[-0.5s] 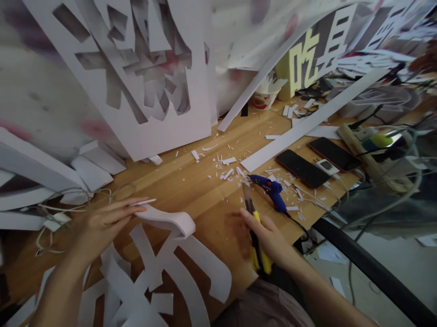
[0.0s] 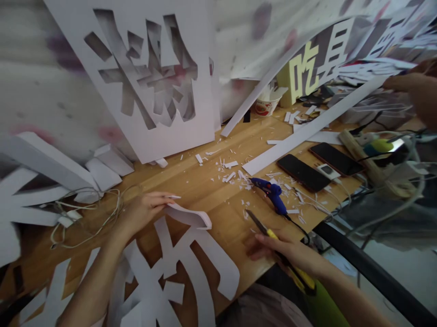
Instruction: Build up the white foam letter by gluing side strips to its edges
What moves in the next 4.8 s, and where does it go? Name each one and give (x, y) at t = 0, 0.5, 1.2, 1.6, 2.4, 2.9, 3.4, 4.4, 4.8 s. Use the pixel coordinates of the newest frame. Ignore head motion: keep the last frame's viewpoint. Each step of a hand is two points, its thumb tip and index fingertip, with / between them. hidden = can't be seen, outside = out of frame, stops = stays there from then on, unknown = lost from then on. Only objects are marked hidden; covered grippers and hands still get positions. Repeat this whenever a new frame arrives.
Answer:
small square white foam piece: (174, 197) (198, 198) (209, 184) (205, 192) (207, 196) stops
white foam letter with curved side strips: (164, 271) (164, 271) (194, 254) (189, 254) (195, 259) stops
left hand: (167, 202)/(176, 207) (195, 201)/(201, 208) (204, 189)/(211, 188) (201, 192)/(206, 192) (204, 199)/(209, 198) (203, 200)/(209, 198) (204, 202)/(208, 199) (200, 202)/(210, 204) (200, 202)/(207, 207)

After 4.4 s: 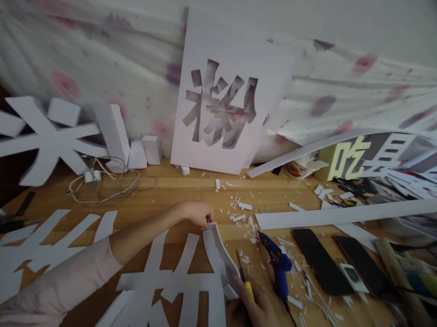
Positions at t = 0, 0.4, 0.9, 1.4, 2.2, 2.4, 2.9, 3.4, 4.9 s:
left hand: (202, 227)/(210, 234) (202, 227)/(206, 236) (203, 228)/(202, 234) (202, 228)/(202, 236) (208, 238)/(204, 236) (209, 238)/(205, 237) (206, 236)/(203, 233) (202, 234)/(202, 232) (209, 230)/(207, 239)
right hand: (235, 276)/(233, 291) (236, 276)/(233, 289) (239, 275)/(232, 272) (236, 278)/(231, 283) (233, 284)/(234, 279) (232, 284)/(233, 279) (233, 283)/(234, 280) (232, 284)/(235, 280) (234, 284)/(230, 273)

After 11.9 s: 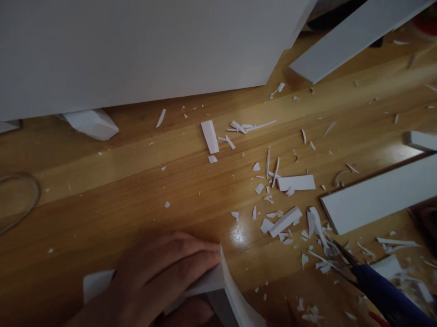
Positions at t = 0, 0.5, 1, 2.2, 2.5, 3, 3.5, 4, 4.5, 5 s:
small square white foam piece: (207, 282) (205, 280) (203, 277) (208, 256) (211, 251) (199, 295) (207, 273) (207, 268) (202, 288) (206, 283)

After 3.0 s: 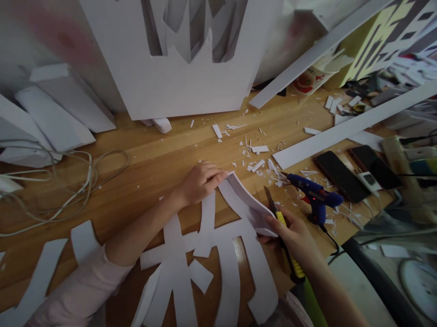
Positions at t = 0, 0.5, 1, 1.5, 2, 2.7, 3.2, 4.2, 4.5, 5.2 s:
yellow and black utility knife: (281, 222) (281, 221) (282, 223) (281, 223) (281, 222) (281, 221) (281, 221) (294, 226) (309, 240) (389, 311)
small square white foam piece: (227, 174) (228, 174) (228, 174) (228, 174) (229, 174) (228, 174) (228, 174) (219, 167) (210, 157) (254, 306)
left hand: (228, 174)/(226, 186) (227, 172)/(228, 183) (225, 172)/(231, 178) (226, 171)/(211, 188) (225, 170)/(214, 187) (226, 171)/(212, 189) (225, 169)/(213, 187) (222, 171)/(210, 180) (216, 156)/(213, 165) (268, 320)/(225, 248)
right hand: (260, 216)/(262, 213) (260, 215)/(262, 213) (261, 214)/(261, 213) (262, 214)/(262, 214) (262, 214)/(263, 214) (261, 214)/(263, 214) (261, 214)/(263, 216) (279, 215)/(277, 223) unknown

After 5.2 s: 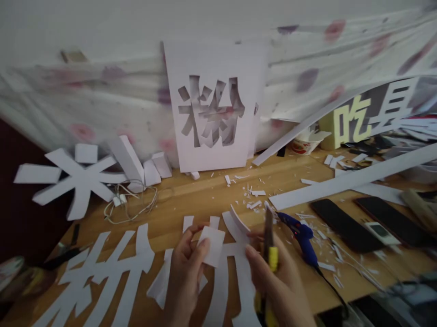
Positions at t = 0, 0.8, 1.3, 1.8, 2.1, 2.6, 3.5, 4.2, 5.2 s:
yellow and black utility knife: (271, 257) (259, 292) (250, 324) (247, 315) (247, 314) (233, 305) (234, 303) (246, 300) (260, 278)
small square white foam piece: (211, 246) (225, 272) (221, 282) (218, 276) (218, 278) (214, 267) (214, 268) (222, 266) (219, 264)
left hand: (210, 236)/(206, 226) (218, 289)/(218, 245) (207, 285)/(212, 254) (212, 296)/(211, 252) (213, 302)/(208, 256) (205, 253)/(207, 247) (204, 255)/(208, 247) (215, 258)/(218, 251) (212, 255)/(212, 243)
right hand: (242, 246)/(240, 234) (252, 298)/(238, 279) outside/(238, 322) outside/(236, 311) outside/(236, 310) (223, 311)/(225, 303) (226, 308)/(236, 310) (238, 305)/(247, 307) (262, 292)/(252, 288)

